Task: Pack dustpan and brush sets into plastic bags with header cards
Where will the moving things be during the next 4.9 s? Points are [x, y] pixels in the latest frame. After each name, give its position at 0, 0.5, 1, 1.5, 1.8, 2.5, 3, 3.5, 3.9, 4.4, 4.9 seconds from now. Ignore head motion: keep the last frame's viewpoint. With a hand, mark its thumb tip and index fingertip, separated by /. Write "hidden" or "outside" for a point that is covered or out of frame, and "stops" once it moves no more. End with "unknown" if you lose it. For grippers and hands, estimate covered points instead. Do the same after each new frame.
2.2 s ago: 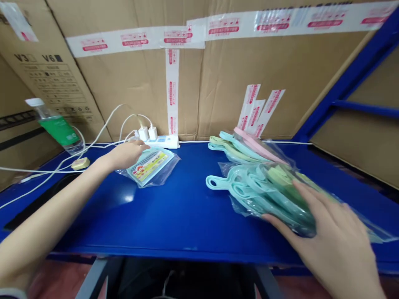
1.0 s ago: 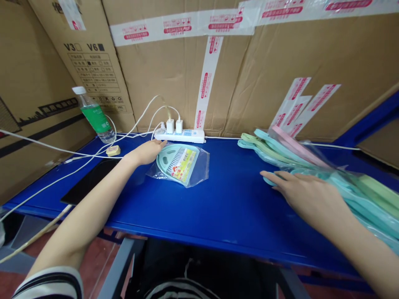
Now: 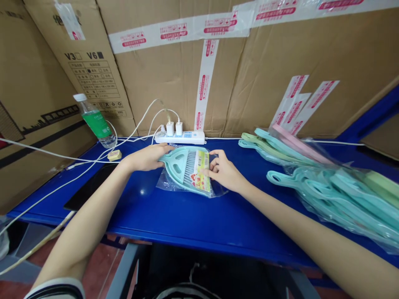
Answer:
light blue hand brush: [182, 165] [160, 148] [183, 157] [204, 148] [203, 147] [210, 149] [209, 156] [212, 156] [220, 152] [206, 171] [215, 163]
light blue dustpan: [187, 170] [165, 152] [188, 160] [209, 152] [208, 151] [216, 151] [214, 159] [216, 159] [222, 156] [216, 162] [213, 162]
clear plastic bag: [192, 174] [166, 156] [187, 166] [209, 158] [208, 160] [153, 163] [148, 165] stops
yellow header card: [201, 170] [207, 162] [201, 163] [194, 164] [188, 164] [188, 164] [188, 164] [188, 164] [195, 157] [183, 154] [183, 154]
left hand: [160, 162]/[175, 151] [138, 148]/[152, 137] [157, 153]/[173, 141] [187, 167]/[200, 157] [185, 159]/[191, 162] [134, 159]/[143, 159] [185, 162]/[185, 157] [192, 159]/[188, 145] [189, 173]/[191, 166] [197, 174]/[196, 166] [196, 165]/[192, 160]
right hand: [200, 170]/[206, 157] [207, 159]/[192, 150] [208, 152]/[206, 148] [218, 151]/[215, 148] [220, 150]/[221, 145] [230, 145]/[227, 137] [234, 141]/[225, 129] [212, 163]/[219, 166] [223, 153]/[224, 163] [204, 176]/[209, 181] [214, 168]/[221, 177]

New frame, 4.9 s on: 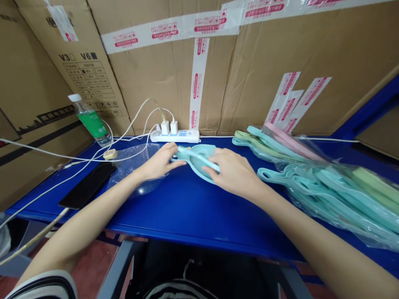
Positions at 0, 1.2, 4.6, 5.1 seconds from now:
light blue hand brush: [204, 161] [218, 171] [213, 186] [213, 186]
light blue dustpan: [203, 159] [211, 138] [216, 139] [216, 139]
green brush with gray bristles: [375, 184] [375, 184] [158, 118] [156, 122]
green dustpan: [375, 185] [375, 185] [164, 123] [161, 126]
clear plastic bag: hidden outside [168, 120] [163, 124]
yellow header card: hidden hidden [268, 148] [170, 153]
left hand: [186, 163]/[183, 158] [191, 129]/[193, 127] [129, 138]/[142, 128] [127, 139]/[139, 132]
right hand: [203, 166]/[211, 174] [199, 181]/[203, 175] [248, 141]/[251, 150] [180, 148]/[178, 149]

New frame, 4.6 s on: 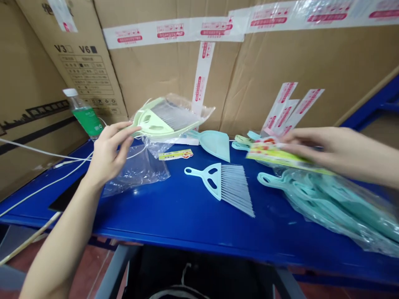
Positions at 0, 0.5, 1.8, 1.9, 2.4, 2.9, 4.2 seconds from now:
green brush with gray bristles: [163, 119] [160, 122] [197, 154] [197, 154] [209, 150] [207, 152] [213, 162]
green dustpan: [168, 124] [163, 126] [201, 158] [202, 156] [214, 154] [213, 154] [213, 148]
clear plastic bag: [175, 121] [169, 125] [187, 164] [184, 163] [137, 165] [139, 159] [145, 163]
yellow header card: [277, 154] [177, 155] hidden hidden [173, 154] stops
left hand: [132, 138]/[146, 128] [130, 139]/[142, 132] [164, 173]/[175, 172] [155, 169]/[166, 170] [104, 173]/[119, 175] [131, 175]/[143, 177] [186, 162]/[190, 145]
right hand: [253, 146]/[254, 155] [181, 150]/[178, 151] [210, 160]/[215, 156] [212, 158]/[217, 154] [226, 150]/[222, 146] [224, 151]/[225, 148] [210, 175]/[215, 180]

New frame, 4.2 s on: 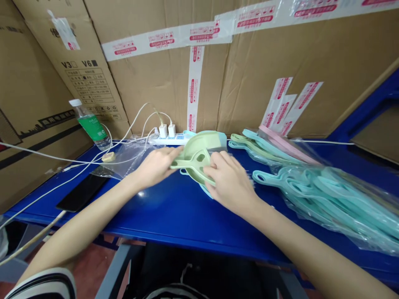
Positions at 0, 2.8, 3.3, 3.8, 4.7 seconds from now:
green brush with gray bristles: [207, 162] [227, 178] stops
green dustpan: [204, 148] [211, 142] [211, 142] [213, 137] [213, 137]
left hand: [179, 162]/[183, 146] [191, 136]/[198, 133] [190, 135]/[198, 132] [206, 128]/[207, 128] [304, 148]/[306, 152]

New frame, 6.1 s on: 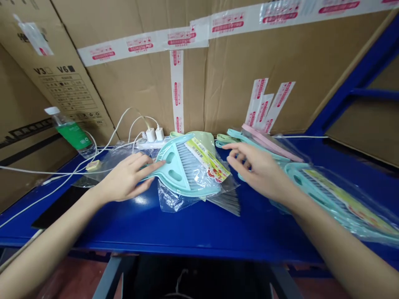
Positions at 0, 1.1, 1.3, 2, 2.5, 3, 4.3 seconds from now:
light blue hand brush: [183, 165] [126, 135] [139, 146] [178, 165] [187, 152] [183, 155] [172, 165]
light blue dustpan: [189, 169] [121, 138] [130, 150] [167, 169] [176, 157] [169, 160] [163, 165]
clear plastic bag: [195, 173] [136, 137] [147, 150] [174, 175] [147, 151] [123, 170] [115, 164]
yellow header card: [207, 159] [171, 160] [164, 161] stops
left hand: [152, 176]/[168, 166] [103, 154]/[115, 142] [114, 160]/[125, 150] [144, 177]/[156, 163] [116, 164]/[128, 167] [113, 185]/[115, 171] [157, 184]/[154, 159]
right hand: [228, 159]/[219, 156] [173, 163]/[173, 161] [176, 149]/[173, 151] [190, 162]/[187, 150] [196, 151]/[198, 139] [193, 152]/[194, 139] [169, 189]/[172, 185]

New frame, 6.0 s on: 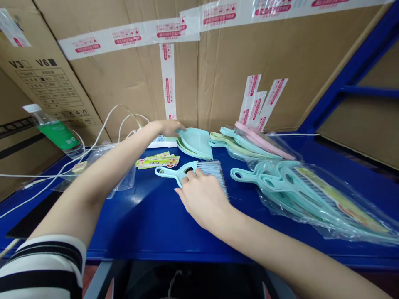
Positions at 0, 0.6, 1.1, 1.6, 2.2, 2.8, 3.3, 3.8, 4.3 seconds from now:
light blue hand brush: [195, 173] [201, 169] [205, 192] [205, 192] [205, 192] [205, 192] [205, 192] [204, 196] [199, 186]
bagged blue dustpan and brush set: [321, 195] [321, 195] [325, 196] [302, 163] [170, 154] [144, 144] [121, 132] [131, 139] [142, 144]
yellow header card: [340, 198] [340, 198] [342, 198] [322, 162] [175, 150] [189, 148] [155, 162] [146, 165] [146, 165]
left hand: [176, 137]/[185, 132] [202, 133]/[203, 134] [291, 191]/[292, 183] [247, 160]/[254, 156] [136, 168]/[149, 159] [119, 158]/[130, 150] [100, 149]/[111, 140] [111, 153]/[121, 146] [118, 158]/[128, 149]
right hand: [177, 188]/[184, 188] [193, 179]/[189, 176] unknown

